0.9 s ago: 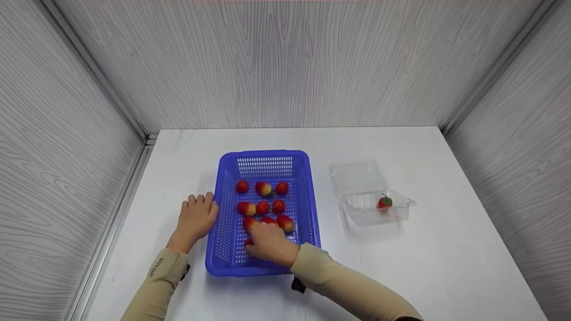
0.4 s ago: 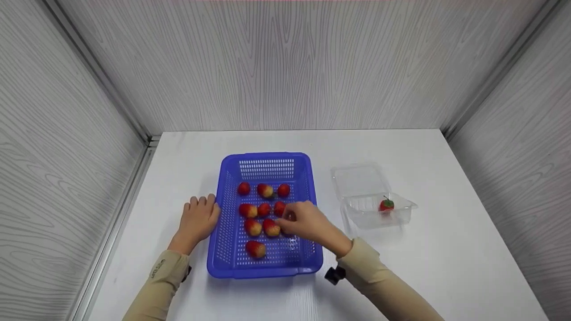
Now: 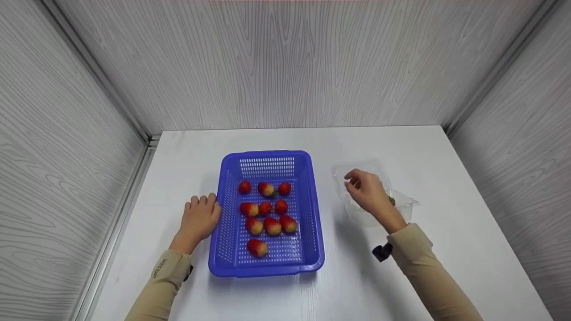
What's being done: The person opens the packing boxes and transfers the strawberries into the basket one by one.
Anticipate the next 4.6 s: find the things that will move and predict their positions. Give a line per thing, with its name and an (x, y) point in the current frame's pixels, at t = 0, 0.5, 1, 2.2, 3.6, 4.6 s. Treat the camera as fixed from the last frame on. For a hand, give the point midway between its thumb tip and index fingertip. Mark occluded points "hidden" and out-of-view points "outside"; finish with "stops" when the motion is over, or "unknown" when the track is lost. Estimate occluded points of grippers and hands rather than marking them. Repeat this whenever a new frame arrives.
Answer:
red strawberry with green stem: (389, 202) (387, 205) (387, 212) (367, 219) (359, 202) (297, 214)
right hand: (342, 179) (382, 198) (381, 207) (361, 214) (353, 198) (292, 210)

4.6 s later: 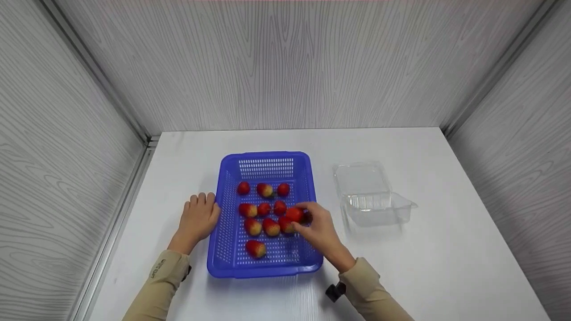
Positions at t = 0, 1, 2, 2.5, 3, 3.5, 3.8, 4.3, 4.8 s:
red strawberry with green stem: (295, 215) (278, 251) stops
left hand: (211, 200) (211, 200) (211, 201) (211, 199) (213, 207) (215, 214) stops
right hand: (290, 211) (274, 246) (281, 237) (308, 209) (310, 217) (312, 223) (312, 223) (333, 222) unknown

